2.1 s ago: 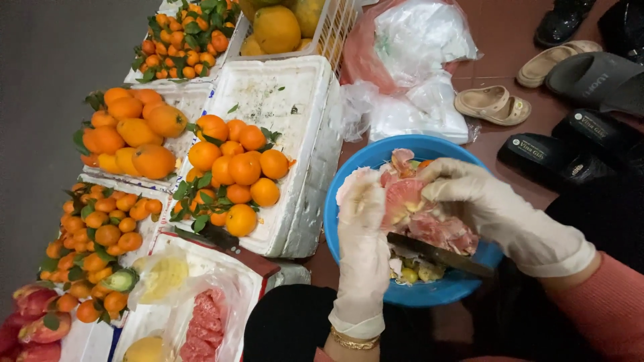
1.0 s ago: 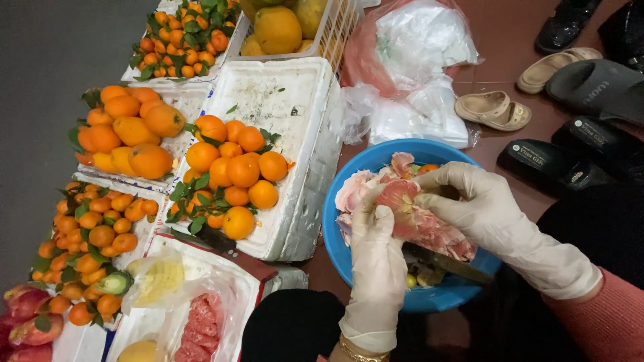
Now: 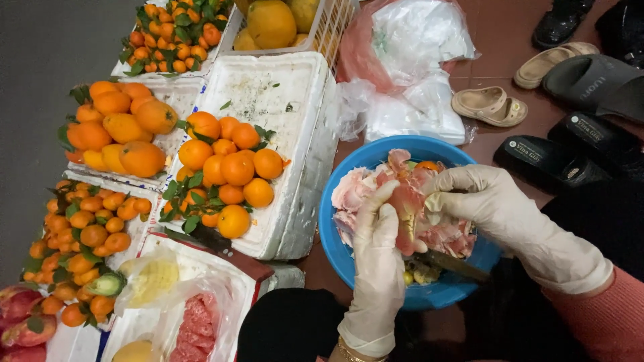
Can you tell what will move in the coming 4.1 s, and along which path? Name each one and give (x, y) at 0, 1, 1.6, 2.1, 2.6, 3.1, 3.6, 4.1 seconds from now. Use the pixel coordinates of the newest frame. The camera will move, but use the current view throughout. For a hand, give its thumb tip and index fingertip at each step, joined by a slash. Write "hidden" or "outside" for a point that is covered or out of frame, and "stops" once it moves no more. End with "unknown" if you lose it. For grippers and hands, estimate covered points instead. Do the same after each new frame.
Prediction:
pink pomelo segment: (406, 213) (407, 210) (413, 219) (395, 221) (377, 215) (377, 220) (379, 219) (391, 223)
left hand: (390, 210)/(395, 184) (419, 218)/(398, 187) (406, 212)/(411, 195) (362, 208)/(382, 189) (356, 202)/(353, 180) (347, 181)/(352, 177) (351, 179)/(350, 177) (382, 197)/(387, 188)
right hand: (439, 205)/(427, 198) (423, 211)/(421, 206) (427, 220)/(422, 218) (425, 209)/(425, 208) (387, 243)/(392, 245) (404, 224)/(402, 219) (400, 226)/(398, 219) (429, 198)/(425, 184)

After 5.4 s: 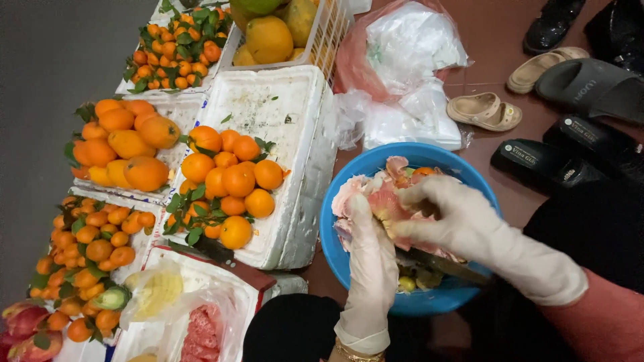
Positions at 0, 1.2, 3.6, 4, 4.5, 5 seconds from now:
pink pomelo segment: (388, 214) (404, 226) (407, 205) (399, 209) stops
left hand: (351, 203)/(367, 185) (379, 210)/(383, 193) (393, 192)/(388, 186) (375, 198)/(375, 175) (375, 200)/(376, 180) (377, 200)/(380, 186)
right hand: (404, 231)/(411, 204) (419, 215)/(411, 208) (412, 198)/(404, 190) (421, 199)/(413, 195) (416, 206)/(407, 196) (422, 217)/(409, 202)

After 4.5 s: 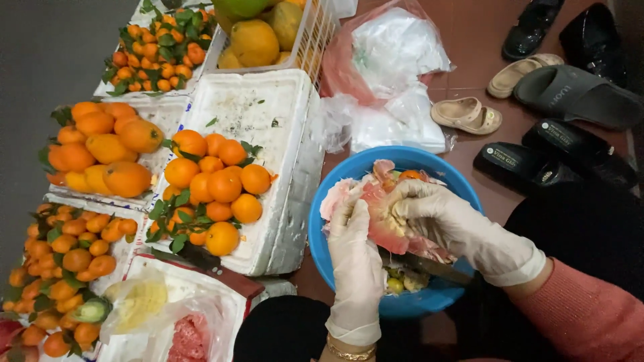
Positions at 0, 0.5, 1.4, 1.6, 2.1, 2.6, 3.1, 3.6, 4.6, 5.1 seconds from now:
pink pomelo segment: (385, 219) (387, 221) (386, 221) (385, 221) (383, 220) (361, 224) (377, 224) (387, 218) (337, 221) (324, 222)
dark-bladed knife: (433, 266) (433, 266) (433, 266) (433, 266) (433, 266) (433, 266) (433, 266) (433, 266) (418, 250) (432, 241)
left hand: (363, 209)/(363, 188) (364, 209)/(367, 195) (369, 212)/(368, 196) (368, 210)/(367, 196) (364, 211)/(364, 198) (336, 204)/(347, 187) (353, 202)/(367, 193) (350, 215)/(353, 186) (296, 199)/(323, 181) (282, 201)/(307, 192)
right hand: (401, 214)/(393, 204) (407, 224)/(395, 210) (400, 223)/(395, 209) (405, 226)/(396, 205) (410, 224)/(397, 201) (397, 214)/(391, 187) (389, 226)/(382, 211) (402, 217)/(400, 204) (428, 266)/(409, 223) (430, 244)/(409, 213)

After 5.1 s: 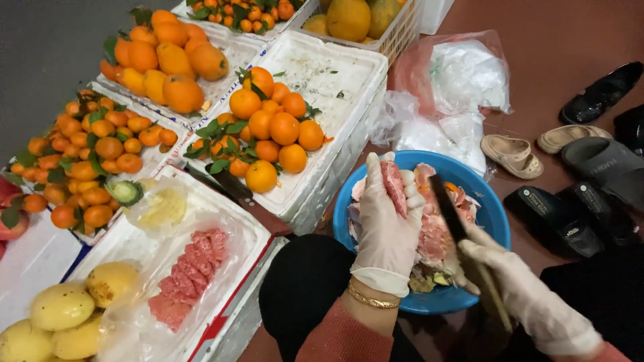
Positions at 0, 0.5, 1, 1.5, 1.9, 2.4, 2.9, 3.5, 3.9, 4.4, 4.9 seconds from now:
pink pomelo segment: (394, 188) (397, 189) (397, 195) (398, 198) (401, 197) (404, 197) (408, 199) (416, 202) (426, 203) (429, 206) (428, 212)
dark-bladed knife: (466, 246) (455, 251) (460, 258) (476, 245) (453, 263) (453, 262) (453, 264) (450, 257) (440, 251) (445, 250) (542, 242)
left hand: (366, 155)/(388, 157) (371, 162)/(390, 169) (371, 167)/(390, 169) (375, 167)/(393, 171) (377, 168)/(394, 172) (382, 169)/(399, 170) (386, 171)/(405, 173) (395, 177)/(412, 179) (405, 183)/(418, 178) (410, 183)/(419, 179) (414, 175)/(421, 179)
right hand: (467, 247)/(448, 218) (460, 287)/(446, 221) (472, 290)/(450, 243) (475, 286)/(460, 217) (459, 298)/(444, 227) (461, 298)/(447, 231) (459, 300)/(450, 231) (456, 295)/(446, 223) (446, 288)/(433, 219) (466, 284)/(446, 242) (523, 248)/(492, 197)

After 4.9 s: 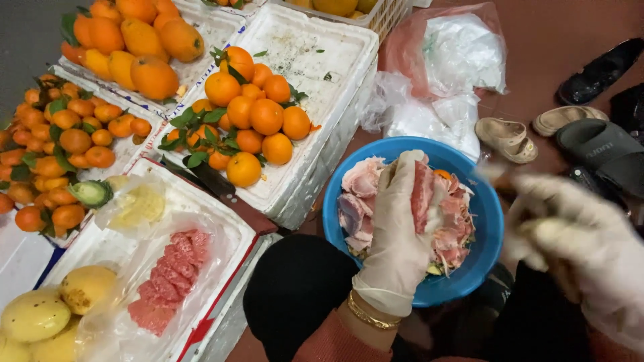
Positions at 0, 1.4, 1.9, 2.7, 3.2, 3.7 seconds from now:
pink pomelo segment: (422, 196) (425, 182) (433, 207) (433, 188) (444, 183) (437, 184)
dark-bladed knife: (538, 226) (438, 229) (475, 235) (458, 246) (458, 239) (451, 230)
left hand: (407, 156)/(415, 161) (403, 173)/(416, 158) (427, 163)/(426, 156) (422, 160)/(431, 148) (426, 164)/(437, 152) (424, 173)/(425, 159)
right hand: (521, 234)/(489, 179) (447, 270)/(437, 209) (489, 242)/(454, 240) (467, 287)/(458, 198) (461, 277)/(449, 200) (454, 274)/(451, 212)

